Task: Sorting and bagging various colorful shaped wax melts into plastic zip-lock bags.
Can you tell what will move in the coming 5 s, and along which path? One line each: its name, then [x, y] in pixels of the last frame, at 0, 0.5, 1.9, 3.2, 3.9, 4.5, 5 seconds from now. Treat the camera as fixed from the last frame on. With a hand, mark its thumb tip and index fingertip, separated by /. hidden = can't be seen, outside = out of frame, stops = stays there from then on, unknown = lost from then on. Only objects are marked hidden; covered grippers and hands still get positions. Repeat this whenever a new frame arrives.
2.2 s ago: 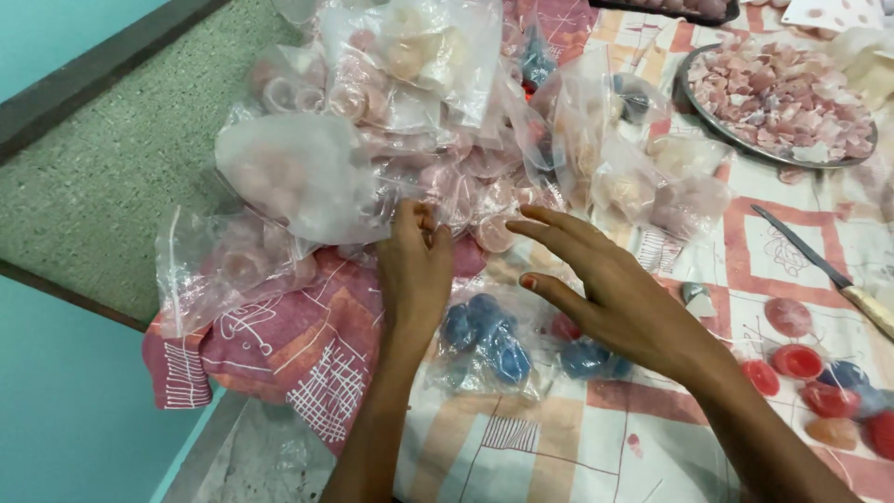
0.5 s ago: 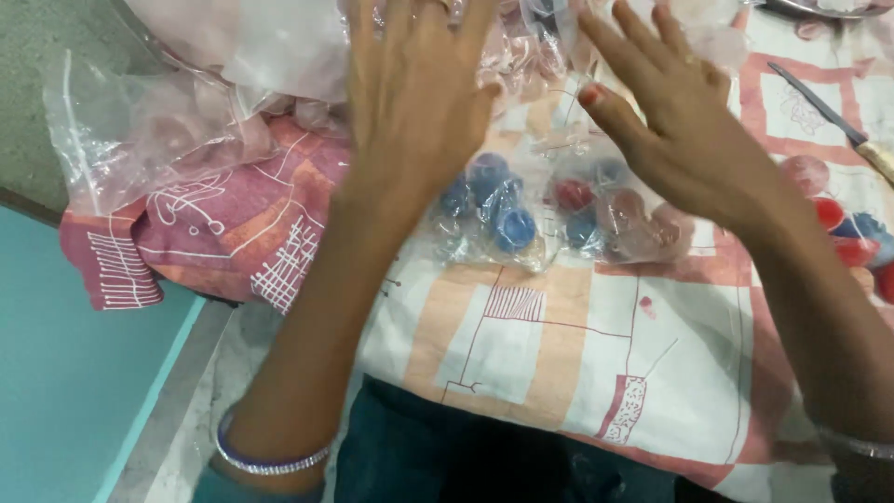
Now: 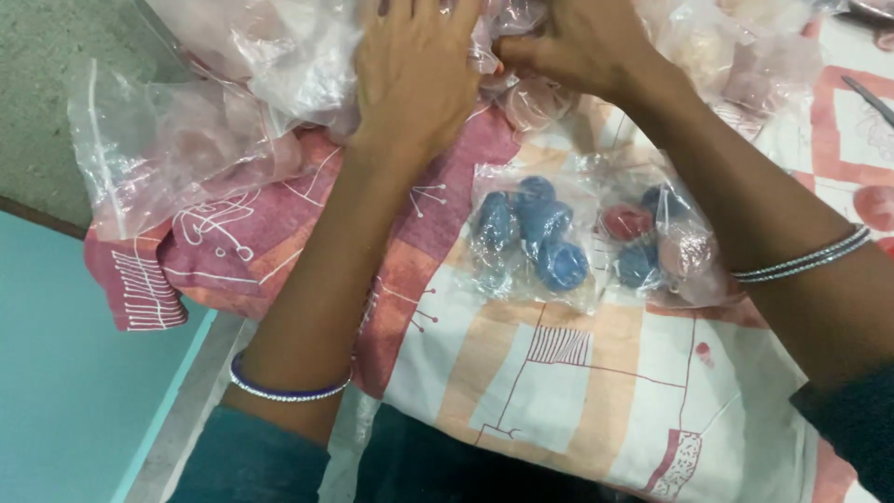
bag of white wax melts: hidden hidden [698, 89] [607, 104] [582, 205] [667, 228] [629, 266]
bag of rose pink wax melts: hidden hidden [682, 284] [863, 196] [833, 177] stops
left hand: [468, 59]/outside outside/[506, 16] [503, 174]/[540, 211] [574, 169]/[589, 146] [405, 174]/[534, 167] [623, 183]/[596, 140] [572, 188]/[579, 182]
right hand: [505, 61]/[525, 19] outside [804, 320]/outside outside [663, 189]/outside [699, 185]/[663, 137] [702, 182]/[677, 144]

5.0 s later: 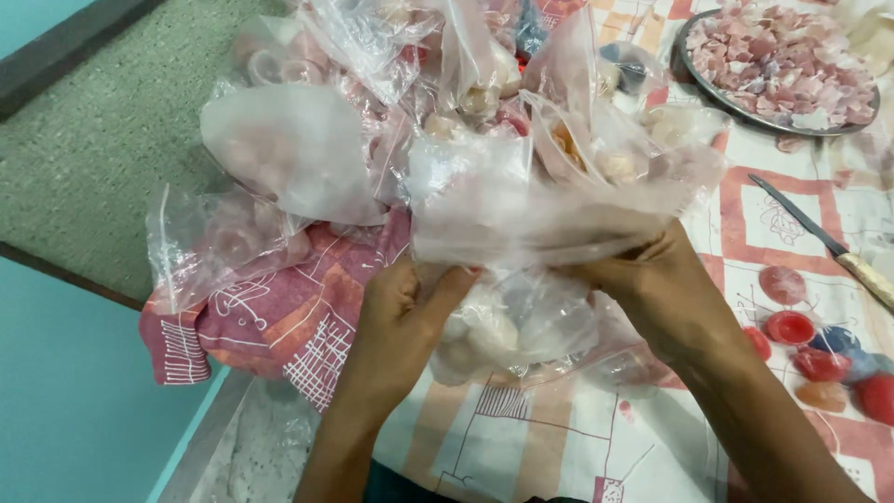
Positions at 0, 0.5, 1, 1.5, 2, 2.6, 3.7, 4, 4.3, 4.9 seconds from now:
bag of white wax melts: [500, 314] [392, 343] [309, 282] [318, 260] [312, 286] stops
bag of rose pink wax melts: [538, 266] [538, 266] [538, 266] [538, 268] [538, 270] [505, 288] [319, 258] [326, 244] stops
bag of blue wax melts: [483, 318] [483, 318] [483, 318] [483, 318] [483, 318] [483, 318] [483, 318] [483, 318] [455, 329] [465, 278]
left hand: [471, 265]/[484, 260] [351, 305]/[388, 312] [345, 404]/[339, 359] [368, 331]/[347, 284] [520, 286]/[507, 271] [510, 273]/[503, 222] [372, 327]/[334, 289] [454, 329]/[429, 323] [410, 316]/[417, 303] [398, 303]/[404, 247]
right hand: [557, 260]/[543, 236] [513, 305]/[461, 303] [421, 333]/[395, 320] [509, 322]/[481, 245] [553, 342]/[562, 251] [598, 288]/[579, 243] [421, 282]/[395, 260] [539, 290]/[514, 261] [586, 280]/[570, 262] [527, 257]/[508, 188]

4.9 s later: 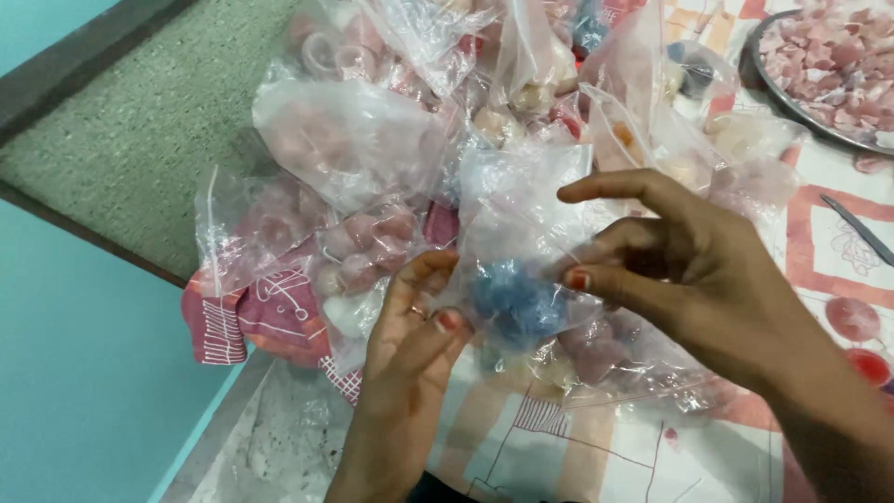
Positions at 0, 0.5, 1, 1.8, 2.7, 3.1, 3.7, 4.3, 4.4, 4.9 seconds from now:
small bag of dusky pink wax melts: [684, 380] [684, 380] [684, 380] [684, 380] [741, 428] [764, 448] [724, 440] stops
bag of blue wax melts: [514, 296] [378, 213] [391, 205] [433, 217] stops
bag of pale pink wax melts: hidden hidden hidden [534, 241] [599, 255] [617, 258] [635, 236] [621, 269] [596, 266] [434, 279]
bag of red and dark blue wax melts: hidden hidden hidden hidden [711, 296] [766, 282] hidden hidden hidden [748, 260]
small bag of mauve wax melts: [598, 349] [598, 349] [598, 349] [598, 349] [630, 372] [698, 337] [704, 333] stops
left hand: [444, 325]/[448, 256] [354, 214]/[361, 168] [404, 291]/[425, 241] [488, 309]/[482, 240] [551, 306]/[536, 249] [613, 244]/[583, 229] [582, 230]/[587, 195] [580, 245]/[590, 260] [555, 229]/[554, 263] [404, 230]/[392, 167]
right hand: [585, 279]/[568, 199] [403, 157]/[387, 147] [478, 271]/[454, 246] [594, 287]/[577, 235] [605, 425]/[572, 377] [721, 407]/[686, 368] [738, 283]/[755, 192] [699, 251]/[677, 249] [674, 232]/[652, 230] [425, 257]/[412, 190]

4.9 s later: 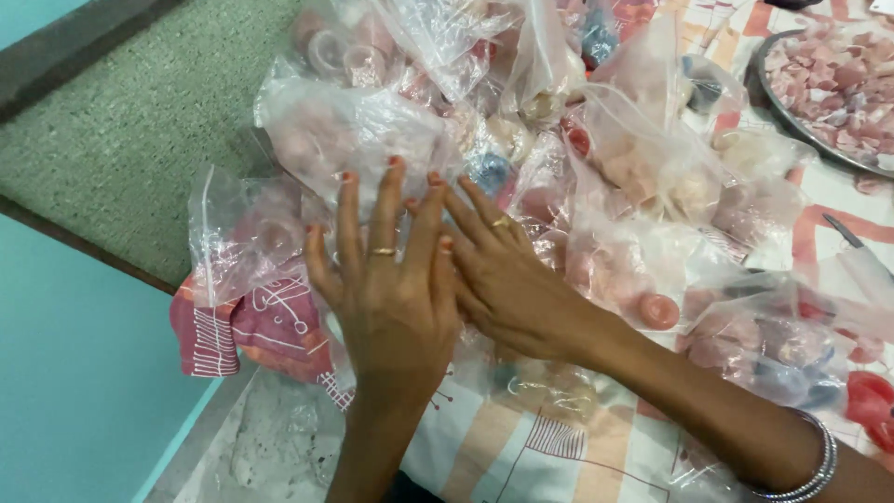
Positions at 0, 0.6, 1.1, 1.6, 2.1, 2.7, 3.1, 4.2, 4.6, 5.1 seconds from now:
bag of pale pink wax melts: [454, 300] [483, 272] [495, 280] stops
large bag of pink wax melts: [622, 258] [622, 258] [700, 264] [662, 256] [661, 286] [662, 322] [555, 301] [370, 255] stops
small bag of cream and green wax melts: [548, 384] [548, 384] [548, 384] [548, 384] [548, 384] [548, 384] [548, 384] [548, 384] [574, 383] [569, 342]
left hand: [422, 246]/[416, 180] [501, 272]/[447, 197] [734, 285]/[707, 151] [642, 229]/[644, 211] [589, 232]/[537, 163] [640, 333]/[631, 289] [541, 200]/[531, 151] [564, 393]/[531, 318] [576, 407]/[577, 362] [495, 311]/[549, 296]
right hand: [438, 272]/[428, 202] [605, 245]/[601, 182] [722, 259]/[685, 231] [712, 271]/[710, 214] [739, 264]/[754, 199] [717, 321]/[695, 270] [620, 240]/[608, 246] [580, 285]/[554, 234] [646, 344]/[632, 304] [629, 322]/[616, 282]

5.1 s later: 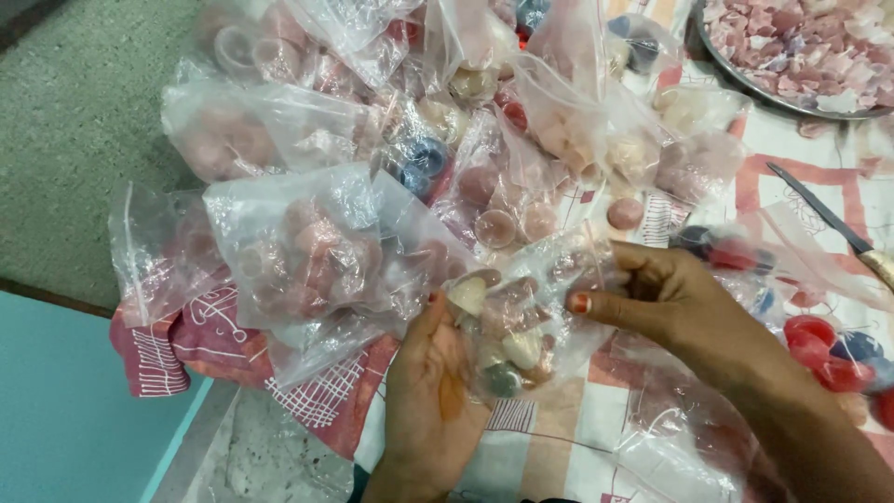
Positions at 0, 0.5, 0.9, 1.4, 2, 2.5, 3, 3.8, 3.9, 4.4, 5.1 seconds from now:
small bag of cream and green wax melts: [520, 324] [498, 186] [449, 190] stops
bag of red and dark blue wax melts: [726, 251] [726, 251] [726, 251] [720, 256] [660, 342] [595, 327] [597, 309] [572, 331] [567, 331] [469, 302] [479, 302]
left hand: [436, 300]/[495, 279] [375, 238]/[323, 167] [394, 229]/[354, 175] [433, 238]/[398, 179] [701, 325]/[651, 234] [596, 245]/[594, 270] [579, 234]/[566, 257] [576, 256]/[550, 256] [566, 256]/[514, 241] [436, 275]/[434, 238] [455, 282]/[451, 251]
right hand: [585, 296]/[573, 255] [477, 167]/[468, 145] [397, 273]/[395, 188] [779, 272]/[821, 189] [717, 247]/[693, 236] [618, 324]/[615, 247] [832, 320]/[788, 250] [635, 293]/[616, 272] [623, 289]/[605, 275] [477, 273]/[454, 228] [485, 287]/[464, 234]

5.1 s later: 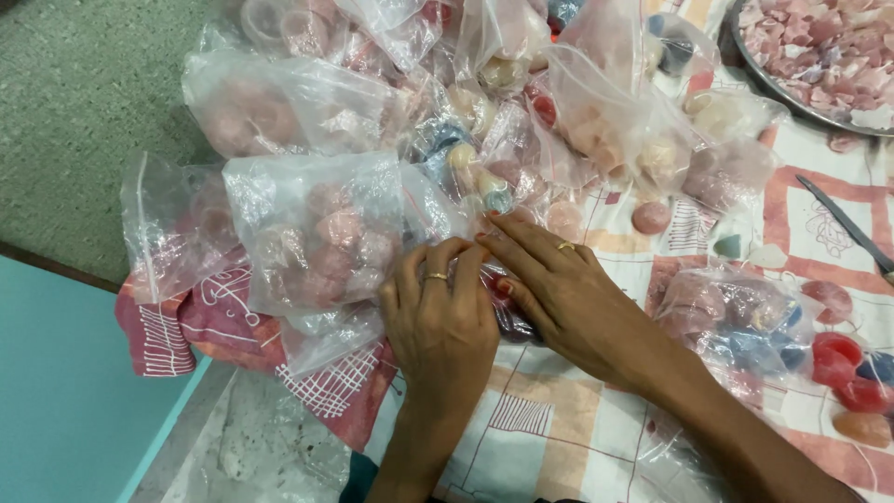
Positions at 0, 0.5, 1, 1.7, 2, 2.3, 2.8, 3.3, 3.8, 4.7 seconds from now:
bag of red and dark blue wax melts: [506, 300] [525, 310] [537, 333] [489, 332] [455, 316] [442, 306] [452, 315] [461, 326] stops
small bag of mauve wax melts: [694, 307] [694, 307] [694, 307] [694, 307] [694, 307] [694, 307] [682, 315] [703, 306] [656, 329] [617, 338]
left hand: [477, 279]/[475, 246] [481, 271]/[488, 242] [516, 319]/[501, 264] [473, 318]/[454, 288] [422, 282]/[415, 255] [410, 279]/[415, 260] [519, 300]/[523, 265] [665, 285]/[653, 214] [631, 307]/[620, 251] [579, 294]/[579, 277]
right hand: [507, 285]/[488, 230] [536, 297]/[521, 263] [579, 311]/[571, 291] [522, 300]/[506, 293] [459, 262]/[463, 243] [461, 267]/[460, 224] [784, 395]/[702, 329] [778, 257]/[758, 248] [697, 307]/[690, 293] [632, 308]/[627, 277]

